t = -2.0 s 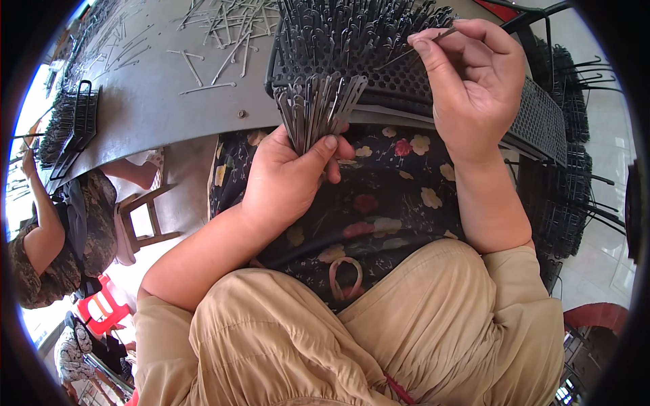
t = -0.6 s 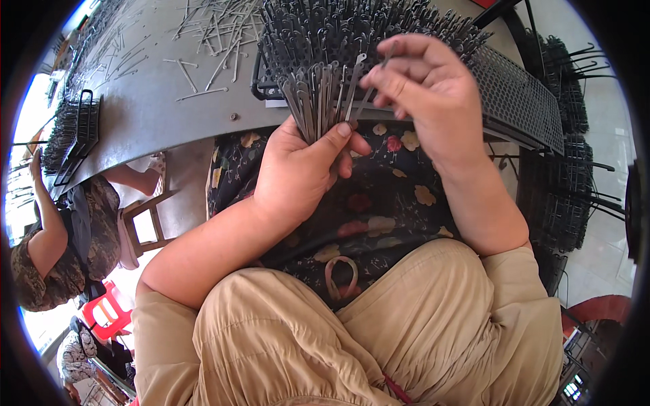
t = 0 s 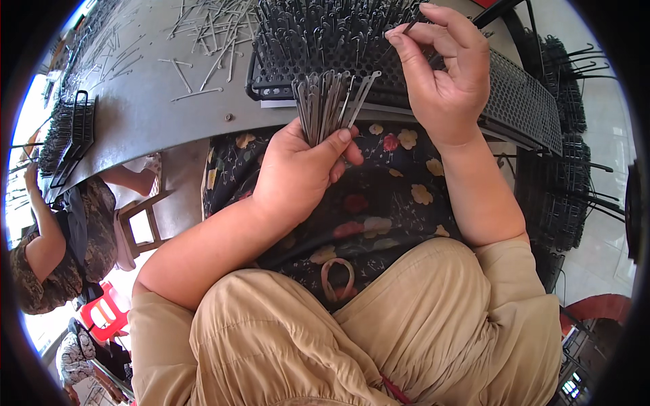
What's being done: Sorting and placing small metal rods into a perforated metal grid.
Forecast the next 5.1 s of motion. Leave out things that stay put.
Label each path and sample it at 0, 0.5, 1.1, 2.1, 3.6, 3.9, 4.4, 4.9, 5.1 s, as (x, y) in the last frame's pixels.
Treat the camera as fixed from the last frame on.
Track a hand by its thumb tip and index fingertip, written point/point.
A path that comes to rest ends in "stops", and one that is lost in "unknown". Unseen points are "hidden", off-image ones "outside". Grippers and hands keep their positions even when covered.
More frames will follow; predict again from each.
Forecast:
bundle of thin metal rods: (323, 110) (312, 101) (324, 113) (312, 104) (330, 111) (327, 110) (327, 110) (323, 106) (334, 88)
thin metal rod: (364, 98) (356, 86) (375, 112) hidden hidden hidden hidden hidden hidden
thin metal rod: hidden hidden hidden hidden (408, 92) (436, 53) (415, 49) hidden hidden
thin metal rod: hidden hidden hidden hidden hidden (364, 103) (368, 105) (366, 100) (384, 82)
left hand: (348, 131)/(351, 132) (336, 121)/(345, 124) (348, 139)/(366, 143) (339, 127)/(346, 127) (350, 131)/(363, 130) (351, 131)/(359, 130) (351, 130)/(359, 133) (351, 126)/(359, 129) (364, 114)/(373, 116)
right hand: (401, 34)/(426, 1) (389, 56)/(390, 24) (392, 81)/(386, 67) (404, 70)/(399, 60) (431, 63)/(441, 40) (449, 47)/(475, 24) (430, 41)/(441, 8) (424, 56)/(431, 45) (421, 58)/(419, 40)

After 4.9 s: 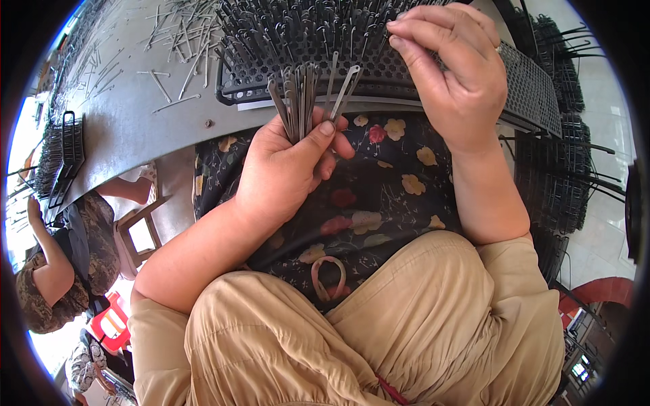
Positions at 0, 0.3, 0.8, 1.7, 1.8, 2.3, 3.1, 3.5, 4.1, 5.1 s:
bundle of thin metal rods: (298, 104) (306, 85) (320, 107) (322, 109) (324, 109) (333, 113) (342, 108) (339, 105) (340, 110) (340, 115)
thin metal rod: (343, 93) (360, 72) (432, 34) hidden hidden hidden hidden hidden hidden hidden
thin metal rod: hidden hidden (366, 100) (376, 112) (377, 114) (430, 48) hidden hidden hidden hidden
thin metal rod: hidden hidden (357, 88) (367, 95) (369, 95) (372, 101) (451, 43) (439, 48) (429, 51) (482, 60)
left hand: (328, 123)/(338, 125) (340, 109)/(351, 110) (347, 128)/(354, 129) (352, 130)/(370, 135) (354, 131)/(372, 137) (358, 138)/(367, 146) (358, 133)/(364, 128) (362, 128)/(366, 127) (358, 131)/(365, 129) (360, 137)/(367, 141)
right hand: (399, 40)/(404, 26) (397, 42)/(391, 22) (451, 37)/(506, 21) (386, 101)/(377, 73) (391, 98)/(384, 73) (444, 41)/(457, 33) (449, 45)/(485, 21) (436, 47)/(457, 27) (440, 46)/(450, 17) (524, 56)/(517, 40)

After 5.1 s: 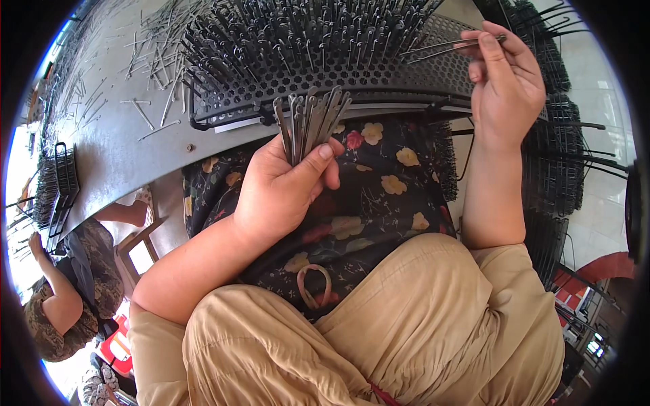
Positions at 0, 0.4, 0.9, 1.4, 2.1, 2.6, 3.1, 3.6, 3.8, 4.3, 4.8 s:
bundle of thin metal rods: (307, 128) (305, 126) (304, 124) (305, 123) (307, 131) (300, 127) (306, 126) (206, 154) (181, 179) (189, 165) (184, 166)
thin metal rod: (447, 50) (425, 53) (399, 56) (396, 57) hidden hidden hidden hidden hidden hidden hidden
thin metal rod: (443, 45) (421, 49) (394, 51) hidden hidden hidden hidden hidden hidden hidden hidden
thin metal rod: hidden hidden hidden hidden (352, 121) (395, 108) (413, 54) hidden hidden hidden hidden
thin metal rod: hidden hidden hidden hidden (340, 117) (353, 98) (358, 101) (229, 78) (152, 90) hidden hidden
left hand: (328, 147)/(337, 150) (328, 145)/(336, 148) (324, 143)/(334, 144) (323, 140)/(337, 142) (328, 144)/(342, 145) (326, 146)/(334, 149) (328, 144)/(337, 150) (227, 161)/(247, 156) (203, 181)/(213, 178) (212, 167)/(216, 165) (210, 167)/(213, 164)
right hand: (492, 38)/(483, 23) (445, 39)/(443, 21) (404, 38)/(401, 31) (408, 45)/(399, 29) (357, 121)/(349, 101) (430, 65)/(426, 49) (434, 50)/(435, 44) (252, 44)/(241, 6) (170, 62)/(142, 42) (167, 81)/(150, 83) (176, 80)/(153, 82)

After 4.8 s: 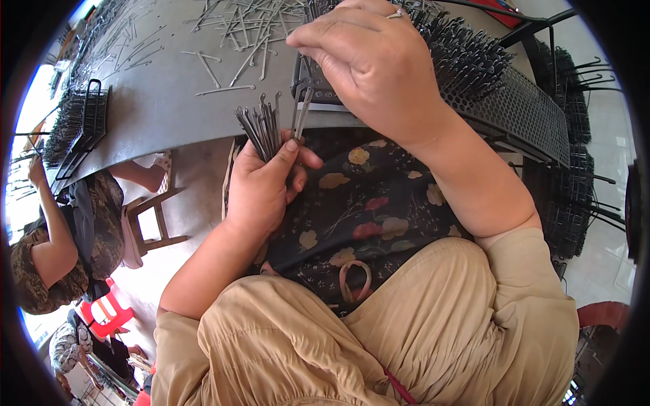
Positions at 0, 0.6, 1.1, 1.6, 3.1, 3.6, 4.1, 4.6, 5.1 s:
bundle of thin metal rods: (262, 132) (251, 132) (253, 132) (257, 128) (266, 132) (264, 129) (258, 132) (260, 123) (247, 104)
thin metal rod: (304, 114) (290, 106) (292, 107) (297, 105) (310, 108) (307, 106) (304, 108) (356, 47) hidden
thin metal rod: hidden hidden hidden hidden hidden hidden hidden (299, 103) (286, 94)
left hand: (292, 140)/(294, 139) (281, 135)/(286, 133) (283, 135)/(285, 134) (286, 132)/(287, 131) (294, 138)/(298, 140) (294, 135)/(296, 136) (289, 137)/(294, 136) (287, 129)/(293, 130) (271, 116)/(277, 117)
right hand: (322, 40)/(306, 29) (327, 53)/(305, 46) (300, 62)/(298, 53) (303, 52)/(306, 47) (332, 25)/outside (323, 35)/(315, 21) (335, 76)/(334, 54) (374, 39)/(393, 6) (357, 78)/(351, 65)

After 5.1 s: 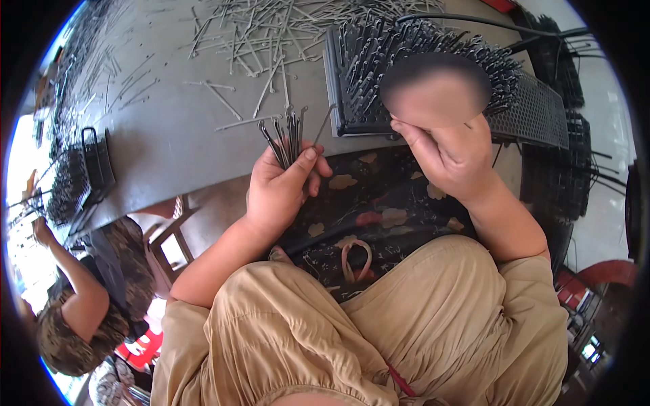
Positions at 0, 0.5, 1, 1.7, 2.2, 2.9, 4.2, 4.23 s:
bundle of thin metal rods: (284, 140) (372, 154) (458, 150) (416, 176) (333, 169) (334, 167) (372, 172) (370, 173)
thin metal rod: (323, 126) (414, 156) (493, 142) (488, 155) (410, 86) hidden hidden hidden
thin metal rod: hidden hidden hidden hidden (363, 154) (372, 145) (417, 151) (420, 150)
left hand: (312, 151)/(318, 150) (393, 169)/(404, 178) (472, 160)/(472, 162) (434, 184)/(440, 185) (356, 186)/(364, 185) (361, 181)/(370, 181) (391, 182)/(400, 182) (391, 183)/(399, 182)
right hand: (404, 120)/(404, 115) (419, 162)/(414, 147) (493, 150)/(495, 139) (494, 137)/(501, 105) (410, 87)/(426, 66) (392, 150)/(391, 144) (419, 160)/(415, 160) (420, 156)/(416, 156)

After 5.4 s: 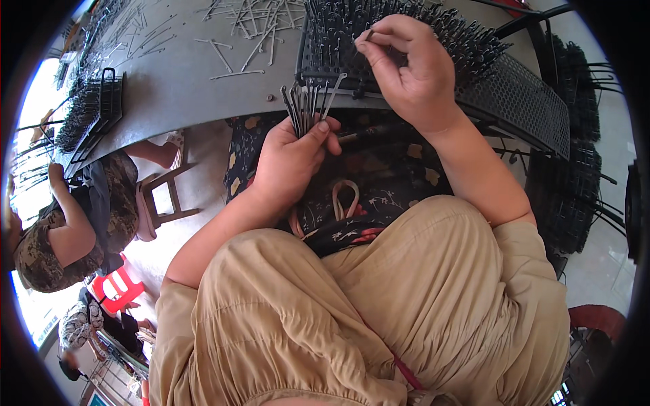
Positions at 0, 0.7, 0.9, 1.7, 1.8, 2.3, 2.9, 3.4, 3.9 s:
bundle of thin metal rods: (305, 110) (301, 109) (316, 114) hidden hidden hidden hidden hidden (277, 101)
thin metal rod: (333, 95) (333, 93) (349, 97) (375, 98) (371, 101) (372, 101) (380, 101) (408, 71) (386, 48)
left hand: (324, 122)/(334, 126) (324, 119)/(335, 122) (336, 124)/(351, 124) (225, 256)/(221, 257) (227, 260)/(224, 260) (237, 268)/(235, 267) (233, 276)/(233, 271) (227, 277)/(230, 269) (292, 119)/(299, 127)
right hand: (362, 44)/(376, 25) (360, 68)/(358, 56) (354, 92)/(347, 76) (398, 78)/(397, 71) (390, 83)/(389, 76) (388, 89)/(387, 81) (400, 87)/(399, 79) (430, 57)/(448, 42) (394, 43)/(399, 33)

